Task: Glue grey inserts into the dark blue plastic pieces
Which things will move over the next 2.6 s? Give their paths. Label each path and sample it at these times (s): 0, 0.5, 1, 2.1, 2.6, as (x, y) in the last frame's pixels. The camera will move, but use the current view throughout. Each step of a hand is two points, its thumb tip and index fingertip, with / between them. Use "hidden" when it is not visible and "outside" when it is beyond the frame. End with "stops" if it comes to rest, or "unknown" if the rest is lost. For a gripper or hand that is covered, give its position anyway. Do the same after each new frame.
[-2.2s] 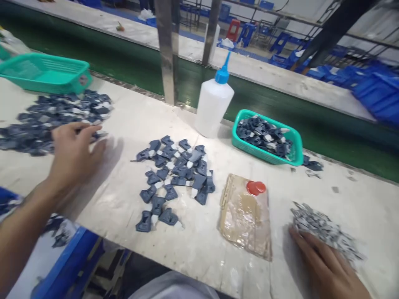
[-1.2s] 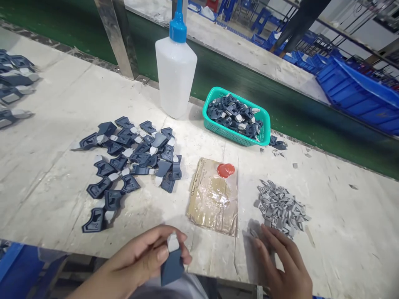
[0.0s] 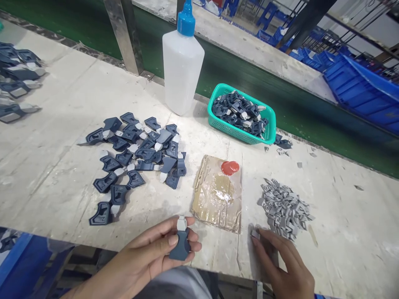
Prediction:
dark blue plastic piece: (180, 243) (181, 245) (167, 246) (164, 241) (173, 237)
small grey insert: (254, 234) (254, 234) hidden (223, 194) (223, 196)
left hand: (179, 233)/(194, 221) (177, 239)/(187, 223) (168, 242)/(183, 228) (151, 233)/(164, 209) (164, 232)/(173, 222)
right hand: (258, 246)/(261, 237) (266, 251)/(253, 239) unknown

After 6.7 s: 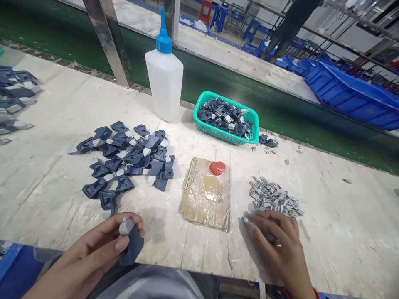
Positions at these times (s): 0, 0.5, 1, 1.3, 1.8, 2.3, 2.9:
dark blue plastic piece: hidden (136, 234) (124, 237) (114, 240) (117, 235) (140, 233) (161, 229)
small grey insert: (245, 220) (243, 219) (212, 195) (209, 193) (209, 194) (218, 191) (187, 223)
right hand: (253, 227)/(252, 217) (249, 224)/(249, 218) (215, 198)/(216, 194) (212, 197)/(213, 194) (212, 196)/(213, 193) (218, 198)/(219, 191) (192, 227)/(192, 218)

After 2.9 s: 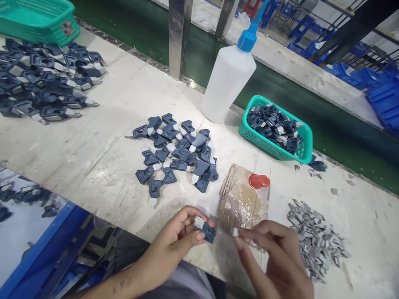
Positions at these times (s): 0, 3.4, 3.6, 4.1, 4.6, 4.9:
dark blue plastic piece: (155, 189) hidden hidden (180, 229) (178, 241) (168, 245)
small grey insert: hidden hidden (278, 253) (278, 253) (273, 236) (254, 205)
right hand: (240, 238)/(244, 229) (284, 265)/(284, 247) (280, 260)/(281, 248) (282, 277)/(276, 261) (278, 250)/(278, 238) (258, 212)/(260, 207)

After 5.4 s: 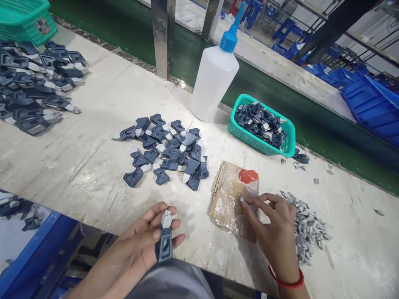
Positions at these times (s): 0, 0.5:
dark blue plastic piece: (165, 243) (171, 235)
small grey insert: (242, 199) (257, 202)
left hand: (168, 225)/(166, 205) (167, 218)/(173, 207)
right hand: (245, 204)/(247, 200) (258, 208)/(261, 202)

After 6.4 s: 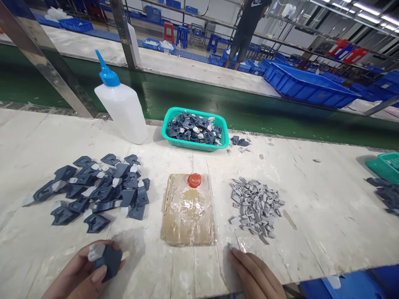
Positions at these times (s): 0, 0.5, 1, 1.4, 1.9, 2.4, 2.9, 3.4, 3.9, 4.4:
dark blue plastic piece: hidden hidden (110, 271) (112, 274) (112, 277) (121, 283) (136, 269) stops
small grey insert: hidden (231, 247) (217, 230) (191, 211) (187, 213) (192, 211) (167, 244) (148, 266) (145, 267) (142, 269)

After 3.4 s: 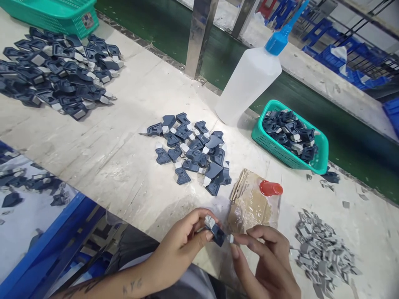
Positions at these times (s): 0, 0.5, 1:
small grey insert: (231, 238) (224, 236) (220, 236)
right hand: (235, 246)/(237, 239) (229, 242)/(231, 236) (226, 242)/(228, 238)

